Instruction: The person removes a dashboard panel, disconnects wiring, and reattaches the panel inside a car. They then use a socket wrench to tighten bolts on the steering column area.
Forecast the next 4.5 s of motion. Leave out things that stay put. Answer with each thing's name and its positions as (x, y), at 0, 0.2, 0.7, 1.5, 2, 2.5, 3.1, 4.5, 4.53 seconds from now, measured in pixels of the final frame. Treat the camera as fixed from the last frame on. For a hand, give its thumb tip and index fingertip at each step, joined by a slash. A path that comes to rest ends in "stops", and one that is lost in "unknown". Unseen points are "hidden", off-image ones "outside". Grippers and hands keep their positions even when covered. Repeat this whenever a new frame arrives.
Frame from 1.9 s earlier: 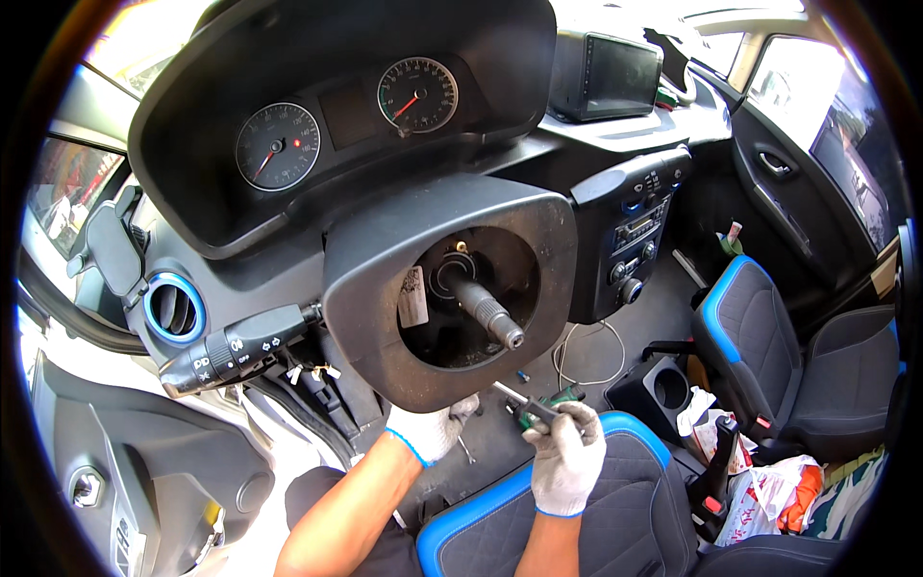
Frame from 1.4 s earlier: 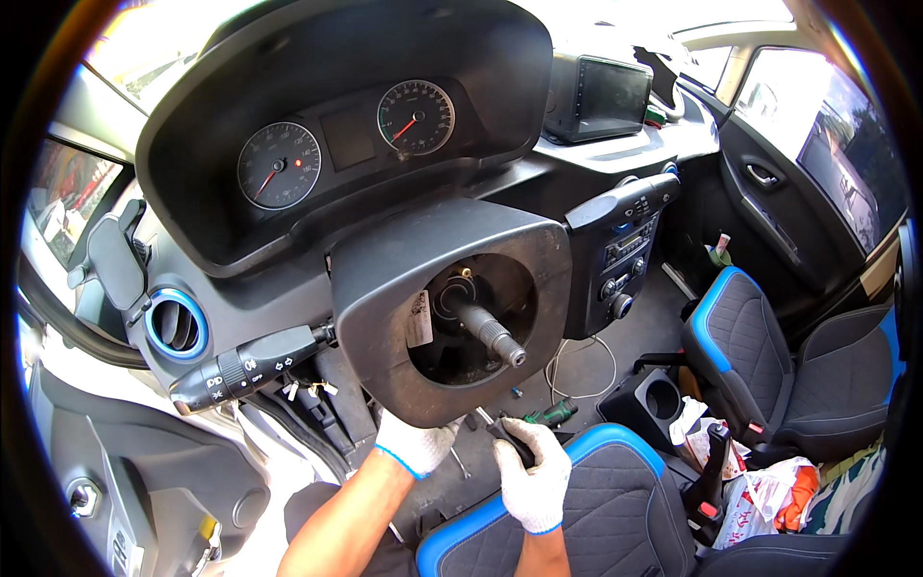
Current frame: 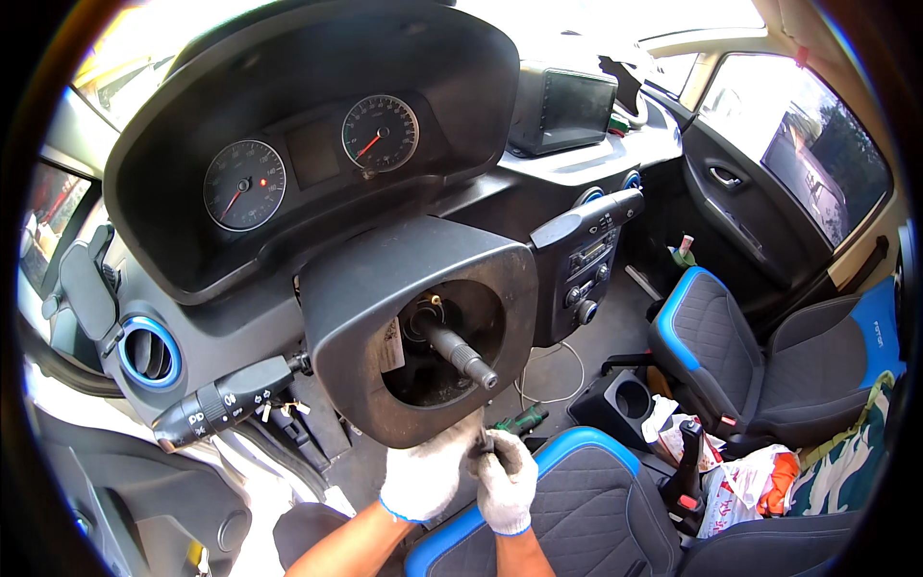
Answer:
black-handled socket screwdriver: (485, 441) (481, 441) (460, 436) (466, 435) (465, 438) (469, 450) hidden (484, 451) (480, 450)
left hand: (471, 420)/(473, 413) (470, 411)/(473, 406) (432, 383)/(441, 367) (435, 377)/(462, 362) (437, 383)/(450, 377) (441, 441)/(448, 434) (471, 466)/(478, 446) (427, 392)/(429, 392) (427, 394)/(429, 392)
right hand: (480, 458)/(481, 436) (474, 460)/(474, 436) (453, 456)/(458, 431) (461, 454)/(462, 434) (463, 461)/(463, 437) (464, 462)/(463, 440) (475, 456)/(479, 433) (491, 469)/(495, 452) (489, 470)/(491, 453)

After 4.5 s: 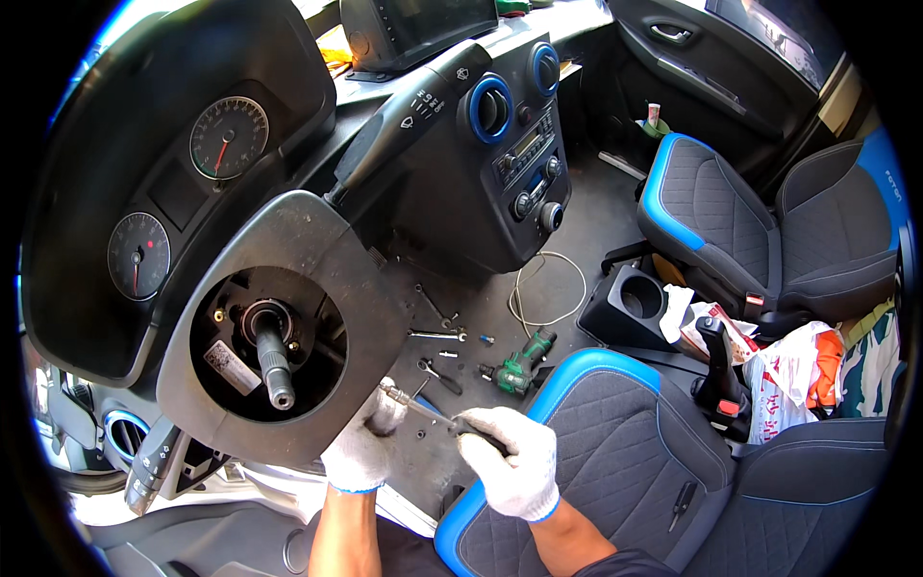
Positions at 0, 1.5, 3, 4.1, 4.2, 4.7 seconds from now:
black-handled socket screwdriver: (447, 421) hidden hidden (455, 403) (463, 397) (450, 389)
left hand: (369, 377)/(372, 373) (381, 425)/(398, 387) (389, 426)/(402, 389) (197, 340)/(234, 410) (189, 319)/(231, 395) (193, 296)/(223, 370)
right hand: (466, 440)/(463, 419) (452, 434)/(449, 404) (465, 412)/(461, 395) (472, 380)/(448, 399) (477, 376)/(451, 395) (463, 376)/(439, 392)

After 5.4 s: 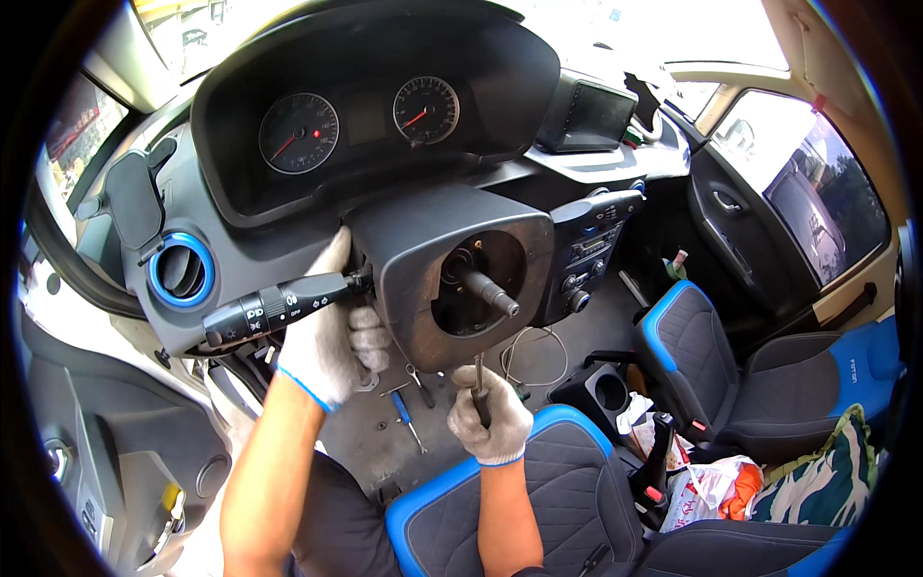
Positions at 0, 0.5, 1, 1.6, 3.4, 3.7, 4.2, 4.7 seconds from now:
black-handled socket screwdriver: (480, 391) (487, 392) (477, 390) (470, 388) (484, 390) (491, 398) (494, 398) (503, 394)
left hand: (342, 236)/(356, 297) (484, 364)/(494, 352) (475, 352)/(487, 346) (472, 357)/(480, 367) (480, 359)/(486, 355) (490, 358)/(491, 353) (498, 357)/(499, 345) (502, 355)/(504, 343)
right hand: (497, 386)/(463, 379) (502, 373)/(470, 380) (489, 378)/(471, 381) (483, 403)/(469, 392) (488, 413)/(484, 395) (486, 405)/(486, 392) (521, 401)/(477, 390) (510, 410)/(511, 386)

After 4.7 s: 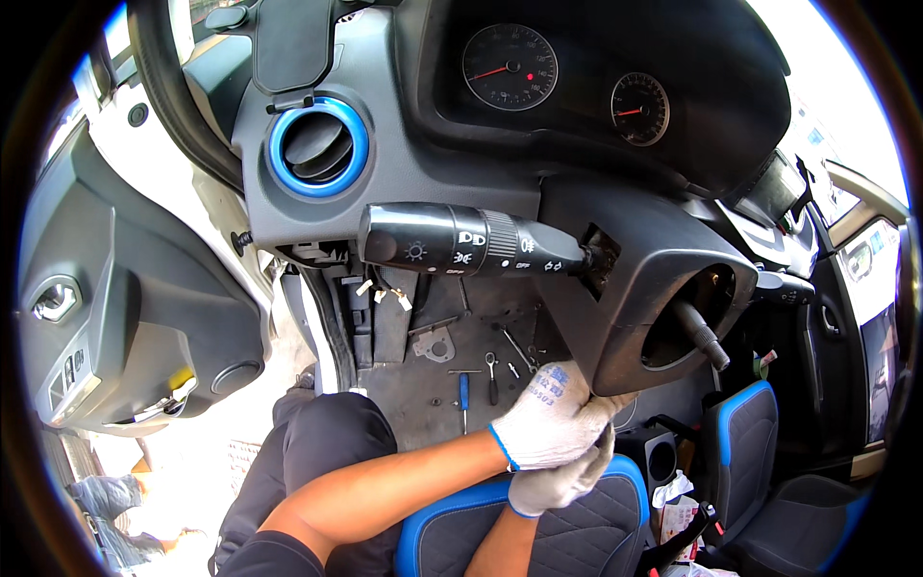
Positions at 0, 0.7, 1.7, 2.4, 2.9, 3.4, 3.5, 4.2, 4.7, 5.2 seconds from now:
black-handled socket screwdriver: (600, 429) (614, 428) (590, 415) (579, 413) (546, 408) (544, 404) (540, 404) (533, 395) (533, 398) (528, 385)
left hand: (631, 392)/(631, 379) (543, 363)/(551, 367) (524, 321)/(518, 331) (508, 312)/(503, 323) (520, 312)/(530, 313) (522, 305)/(533, 308) (525, 305)/(532, 307) (531, 294)/(540, 300) (521, 289)/(536, 302) (528, 285)/(538, 307)
right hand: (597, 447)/(601, 422) (627, 452)/(603, 428) (583, 424)/(582, 415) (591, 418)/(571, 422) (564, 420)/(554, 418) (564, 418)/(558, 421) (564, 417)/(555, 421) (548, 419)/(548, 415) (560, 418)/(550, 423) (547, 409)/(536, 403)

